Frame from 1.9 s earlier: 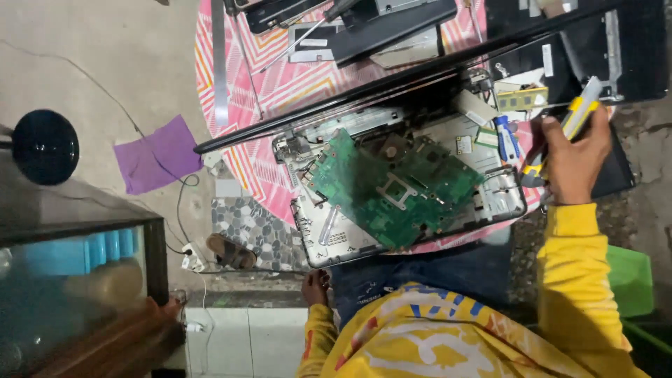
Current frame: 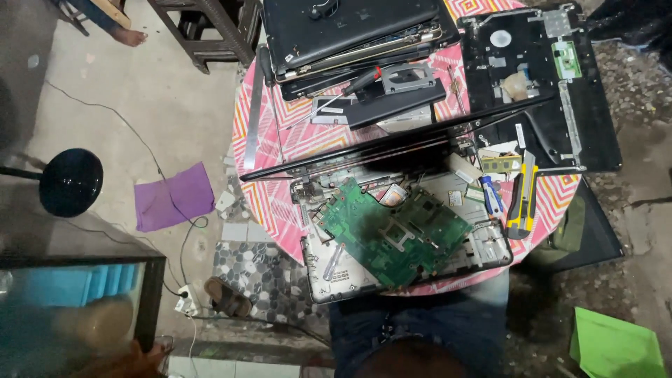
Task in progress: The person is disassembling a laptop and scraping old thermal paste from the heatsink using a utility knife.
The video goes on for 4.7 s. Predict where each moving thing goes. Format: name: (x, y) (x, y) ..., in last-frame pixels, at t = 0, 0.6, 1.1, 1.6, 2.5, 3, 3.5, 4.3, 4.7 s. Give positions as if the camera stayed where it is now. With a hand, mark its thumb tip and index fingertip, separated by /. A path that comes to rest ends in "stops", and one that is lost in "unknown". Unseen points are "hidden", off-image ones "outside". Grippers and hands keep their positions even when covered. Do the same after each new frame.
green laptop motherboard: (394, 231) (400, 238) (389, 237) (388, 248) (415, 244) (423, 244) (416, 239) (408, 223) (410, 219)

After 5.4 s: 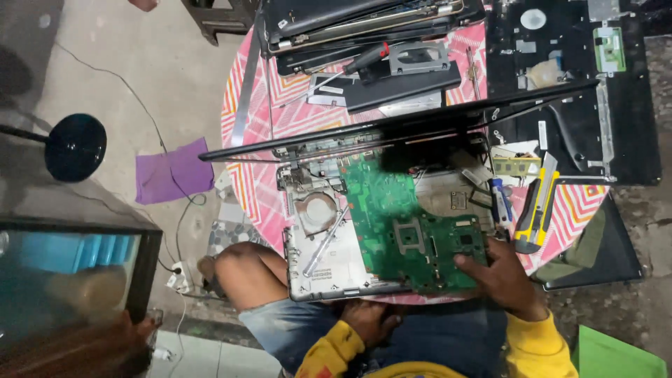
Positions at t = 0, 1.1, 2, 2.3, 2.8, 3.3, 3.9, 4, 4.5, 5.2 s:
green laptop motherboard: (405, 229) (364, 238) (363, 231) (348, 249) (360, 246) (368, 256) (357, 273) (352, 272) (384, 259) (407, 248)
left hand: (397, 322)/(395, 301) (332, 265)/(334, 246) (333, 253)/(326, 242) (311, 274)/(308, 254) (330, 266)/(317, 250) (329, 268)/(321, 248) (331, 300)/(329, 307) (328, 297)/(329, 305) (341, 300)/(343, 287) (301, 279)/(303, 266)
right hand: (460, 262)/(457, 252) (422, 274)/(422, 257) (411, 252)/(425, 230) (451, 247)/(428, 231) (417, 256)/(419, 233) (427, 259)/(424, 236) (441, 265)/(443, 224) (459, 263)/(451, 224) (449, 271)/(449, 238) (472, 263)/(473, 233)

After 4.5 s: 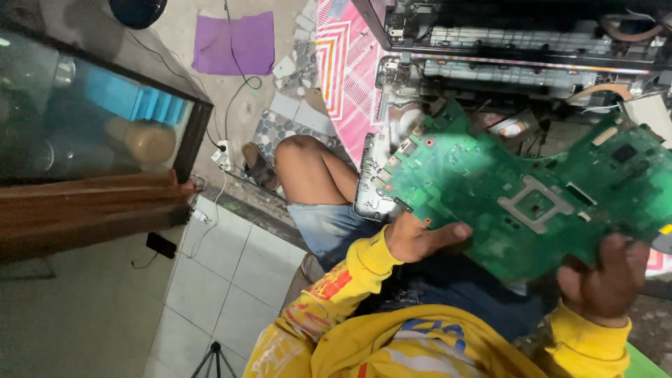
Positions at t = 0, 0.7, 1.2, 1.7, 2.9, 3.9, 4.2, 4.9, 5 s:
green laptop motherboard: (523, 194) (561, 191) (557, 196) (544, 201) (550, 200) (567, 200) (569, 195) (501, 185) (493, 180)
left hand: (456, 223)/(461, 210) (406, 184)/(414, 170) (410, 180)/(413, 172) (423, 178)/(422, 152) (413, 185)/(422, 165) (414, 183)/(416, 139) (400, 170)/(403, 127) (402, 179)/(410, 154) (375, 181)/(390, 138)
right hand: (606, 236)/(623, 197) (637, 237)/(652, 201) (630, 236)/(656, 198) (619, 231)/(643, 195) (625, 230)/(648, 193) (624, 236)/(656, 192) (635, 235)/(662, 188) (567, 233)/(571, 203) (550, 237)/(561, 203)

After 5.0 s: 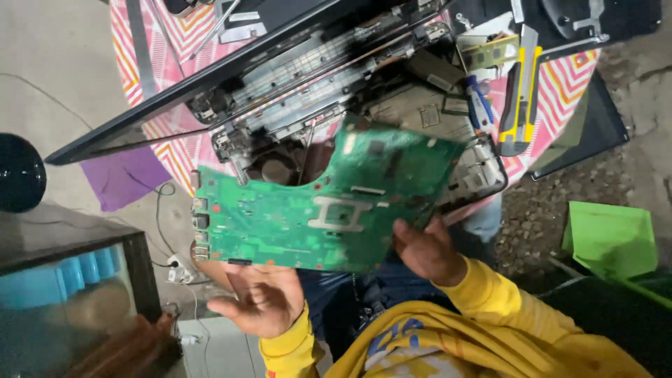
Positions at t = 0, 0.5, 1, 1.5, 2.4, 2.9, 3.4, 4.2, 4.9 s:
green laptop motherboard: (328, 208) (270, 264) (286, 282) (285, 287) (282, 279) (282, 199) (300, 183) (315, 180) (311, 181)
heatsink with copper pipe: (412, 58) (412, 58) (412, 58) (408, 71) (466, 120) (485, 132) (413, 110) (310, 196) (313, 177)
left hand: (216, 289)/(221, 229) (186, 267)/(175, 240) (213, 277)/(204, 252) (217, 280)/(212, 257) (213, 272)/(209, 246) (223, 245)/(202, 226) (242, 228)/(226, 218) (240, 250)/(229, 219) (327, 260)/(324, 235)
right hand: (405, 221)/(400, 184) (413, 254)/(408, 247) (397, 215)/(393, 205) (426, 97)/(430, 54) (443, 153)/(437, 131) (455, 187)/(442, 163) (416, 199)/(395, 185) (363, 242)/(349, 240) (364, 232)/(352, 226)

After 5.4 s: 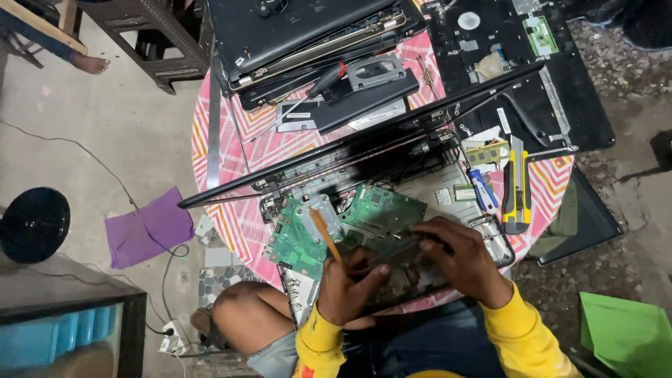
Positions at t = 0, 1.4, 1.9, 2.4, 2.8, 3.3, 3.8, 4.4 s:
yellow and black utility knife: (517, 186) (517, 186) (517, 186) (517, 186) (514, 183) (534, 184) (534, 206) (415, 231)
heatsink with copper pipe: (334, 250) (326, 251) (324, 248) (325, 247) (323, 239) (324, 243) (319, 251) (308, 265)
left hand: (385, 272)/(379, 267) (374, 262)/(372, 251) (374, 262)/(370, 251) (372, 256)/(376, 249) (372, 251)/(371, 243) (372, 252)/(371, 244) (374, 254)/(368, 242) (362, 249)/(358, 244)
right hand: (417, 252)/(409, 238) (417, 244)/(416, 237) (416, 244)/(415, 237) (415, 240)/(411, 237) (523, 189)/(529, 182) (526, 190)/(543, 179) (526, 217)/(548, 187) (417, 238)/(410, 210)

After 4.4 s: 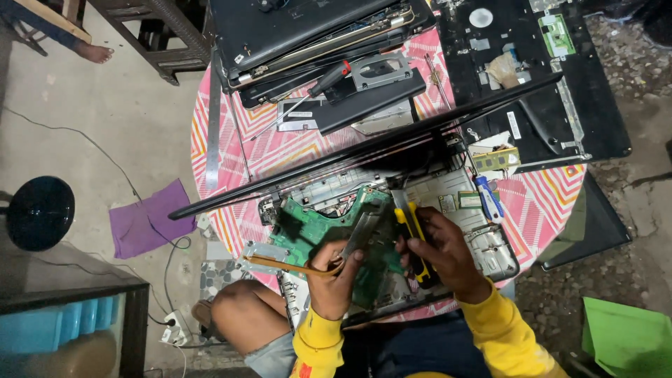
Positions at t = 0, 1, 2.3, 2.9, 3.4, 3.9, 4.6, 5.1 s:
yellow and black utility knife: (414, 237) (466, 235) (449, 232) (442, 242) (442, 255) (423, 266) stops
heatsink with copper pipe: (304, 270) (296, 254) (307, 251) (318, 238) (317, 234) (315, 240) stops
left hand: (359, 255)/(355, 249) (352, 245)/(346, 231) (359, 250)/(350, 237) (359, 253)/(356, 241) (360, 256)/(359, 243) (356, 256)/(353, 245) stops
right hand: (416, 245)/(409, 216) (479, 235)/(437, 222) (432, 232)/(424, 211) (418, 239)/(415, 224) (408, 256)/(409, 234) (392, 266)/(390, 242) (388, 264)/(387, 244) (388, 269)/(385, 247)

